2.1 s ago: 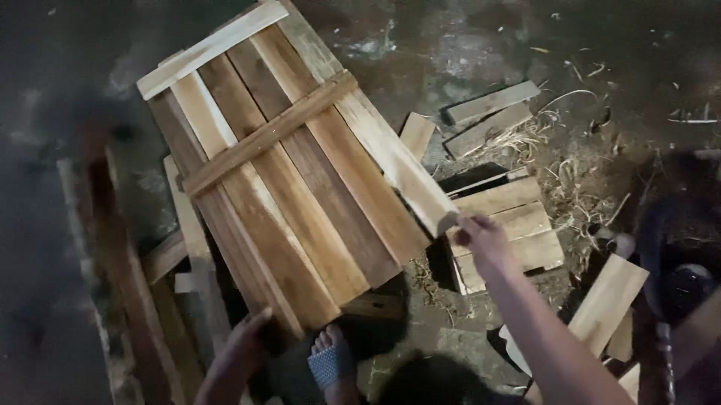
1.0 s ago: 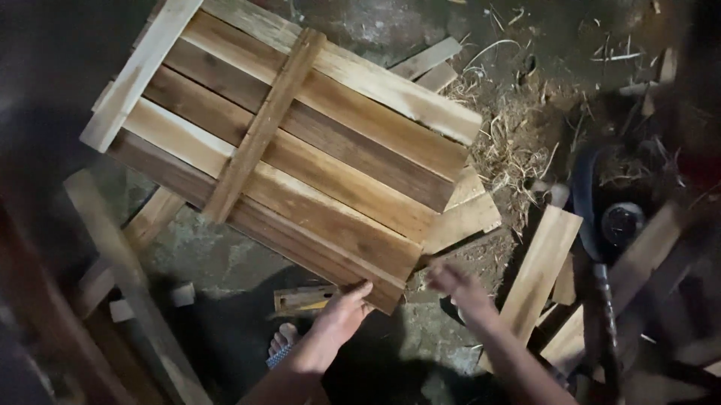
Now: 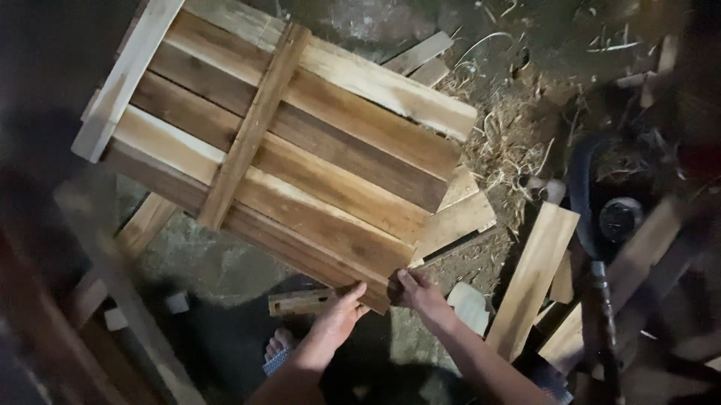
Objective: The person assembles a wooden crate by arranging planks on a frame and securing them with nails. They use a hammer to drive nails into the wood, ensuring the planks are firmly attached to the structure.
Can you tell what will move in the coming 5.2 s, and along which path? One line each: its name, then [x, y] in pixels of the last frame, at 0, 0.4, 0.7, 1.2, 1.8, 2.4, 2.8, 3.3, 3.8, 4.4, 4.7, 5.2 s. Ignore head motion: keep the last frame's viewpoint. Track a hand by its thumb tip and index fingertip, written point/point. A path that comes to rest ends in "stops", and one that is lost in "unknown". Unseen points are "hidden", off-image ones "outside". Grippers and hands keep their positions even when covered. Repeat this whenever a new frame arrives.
slatted wooden panel: [279, 155] [280, 151] [274, 153] [274, 173] [272, 174] [276, 181] [276, 174] [284, 155] [292, 158] stops
short light wooden plank: [530, 283] [530, 283] [530, 283] [530, 283] [530, 283] [530, 283] [530, 283] [527, 289] [538, 289] [438, 239] [432, 232] [431, 233]
left hand: [365, 284]/[361, 273] [352, 282]/[348, 273] [352, 285]/[361, 277] [332, 326]/[311, 319] [328, 319]/[331, 310] [327, 326]/[314, 318] [320, 320]/[304, 328] [360, 292]/[367, 287] [364, 293]/[365, 282] [357, 292]/[368, 285] [360, 294]/[370, 284] [365, 297]/[359, 287]
right hand: [398, 272]/[398, 286] [447, 207]/[444, 207] [427, 205]/[428, 209] [418, 251]/[415, 256] [454, 182]/[466, 161] [452, 198]/[461, 177] [501, 235]/[528, 212] [518, 302]/[525, 297] [542, 295]/[546, 307] [449, 245]/[453, 249] [438, 237]/[448, 237] [435, 234]/[439, 234]

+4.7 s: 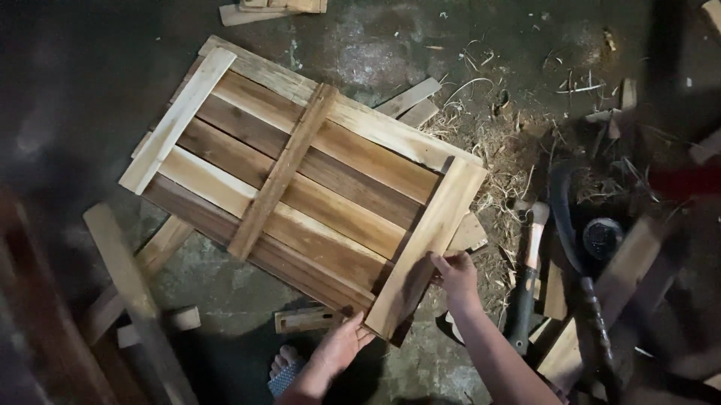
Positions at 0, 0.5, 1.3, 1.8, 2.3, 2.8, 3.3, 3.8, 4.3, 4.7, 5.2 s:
left hand: [362, 313]/[371, 305] [366, 317]/[360, 308] [361, 313]/[357, 308] [360, 314]/[359, 307] [344, 312]/[339, 305] [369, 325]/[369, 316] [369, 322]/[369, 319] [369, 321]/[368, 316] [363, 312]/[370, 306] [370, 316]/[368, 305] [373, 315]/[372, 305]
right hand: [434, 257]/[443, 256] [431, 253]/[435, 254] [422, 256]/[424, 259] [421, 255]/[422, 254] [421, 256]/[441, 252] [424, 251]/[434, 262] [436, 247]/[443, 253] [433, 241]/[441, 241] [435, 239]/[442, 240] [437, 240]/[445, 239] [438, 264]/[430, 253]

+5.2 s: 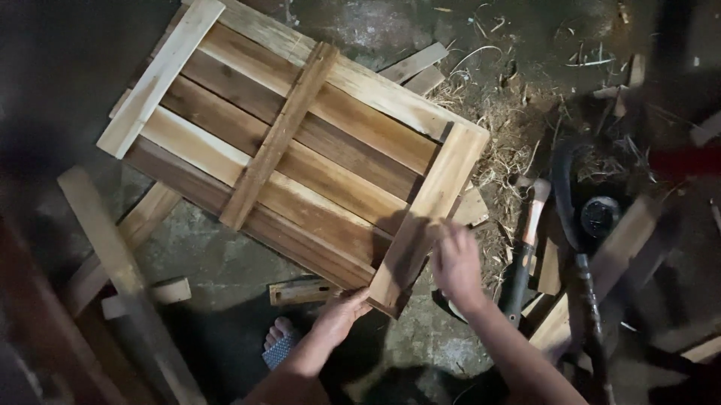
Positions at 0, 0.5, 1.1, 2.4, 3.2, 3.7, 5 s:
slatted wooden panel: [293, 150] [290, 154] [268, 160] [263, 168] [325, 150] [486, 64] [443, 139]
short light wooden plank: [428, 216] [425, 219] [411, 230] [387, 225] [411, 297] [473, 289] [658, 232]
left hand: [368, 290]/[367, 280] [367, 291]/[368, 283] [342, 308]/[345, 290] [298, 323]/[311, 299] [171, 391]/[205, 331] [219, 238]/[223, 198] [313, 145]/[315, 162]
right hand: [438, 239]/[430, 228] [411, 288]/[377, 273] [376, 308]/[349, 294] [356, 309]/[341, 292] [532, 288]/[582, 292] [720, 114]/outside [632, 153]/[629, 174]

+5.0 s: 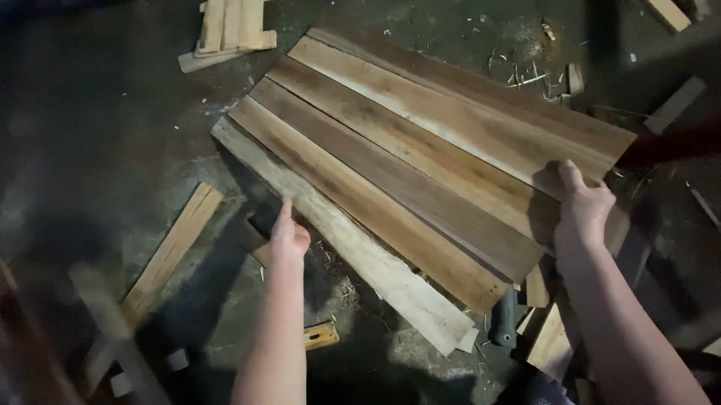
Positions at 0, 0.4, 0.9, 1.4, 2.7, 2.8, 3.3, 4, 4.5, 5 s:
slatted wooden panel: [400, 174] [367, 166] [322, 184] [316, 182] [304, 181] [300, 184] [300, 212] [291, 213] [299, 211] [301, 198]
left hand: [289, 199]/[294, 213] [275, 217]/[271, 223] [270, 266]/[268, 267] [274, 264]/[272, 266] [187, 264]/[199, 255] [187, 270]/[197, 258] [195, 310]/[198, 292] [188, 318]/[171, 331] [405, 222]/[392, 192] [408, 222]/[397, 192]
right hand: [568, 160]/[577, 177] [501, 136]/[508, 141] [441, 136]/[451, 139] [466, 172]/[475, 167] [451, 234]/[461, 231] [450, 233]/[461, 229] [451, 227]/[463, 219] [463, 219]/[468, 213] [437, 246]/[437, 246] [438, 248]/[441, 245]

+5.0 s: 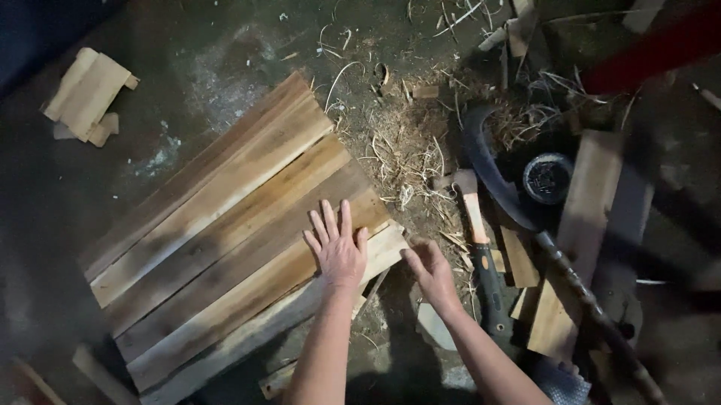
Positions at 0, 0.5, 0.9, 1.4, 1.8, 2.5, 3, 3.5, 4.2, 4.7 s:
left hand: [364, 231]/[344, 202] [370, 232]/[345, 201] [386, 271]/[346, 205] [375, 282]/[356, 213] [375, 280]/[357, 213] [309, 199]/[298, 182] [319, 193]/[298, 174] [314, 192]/[293, 172] [339, 198]/[314, 176] [337, 197]/[308, 176]
right hand: [401, 253]/[408, 245] [394, 266]/[403, 232] [395, 266]/[400, 242] [409, 238]/[398, 245] [396, 249]/[388, 242] [397, 221]/[394, 212] [381, 207]/[392, 211] [392, 222]/[401, 224] [393, 233]/[401, 222] [416, 227]/[400, 218]

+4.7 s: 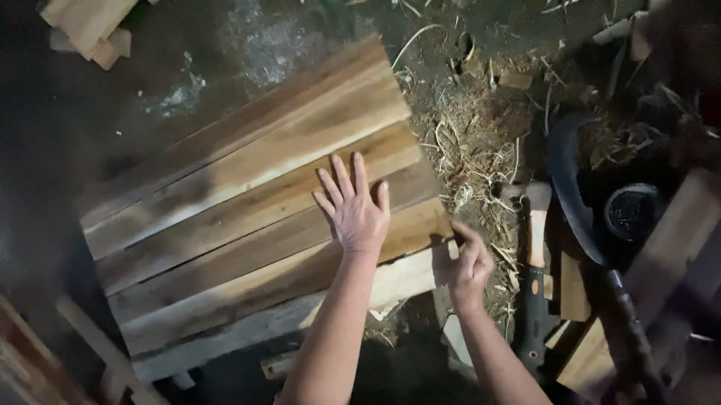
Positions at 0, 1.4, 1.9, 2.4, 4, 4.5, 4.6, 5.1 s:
slatted wooden panel: [268, 216] [263, 236] [262, 253] [271, 262] [267, 249] [261, 249] [260, 249] [255, 248]
short light wooden plank: hidden hidden hidden hidden [422, 173] [439, 224] [441, 227] [437, 233]
left hand: [384, 186]/[355, 156] [371, 174]/[347, 148] [337, 232]/[312, 204] [247, 334]/[258, 350] [236, 334]/[251, 326] unknown
right hand: [474, 240]/[452, 223] [449, 263]/[463, 236] [436, 272]/[462, 248] [450, 269]/[455, 252] [443, 258]/[445, 240] [455, 296]/[460, 267] stops

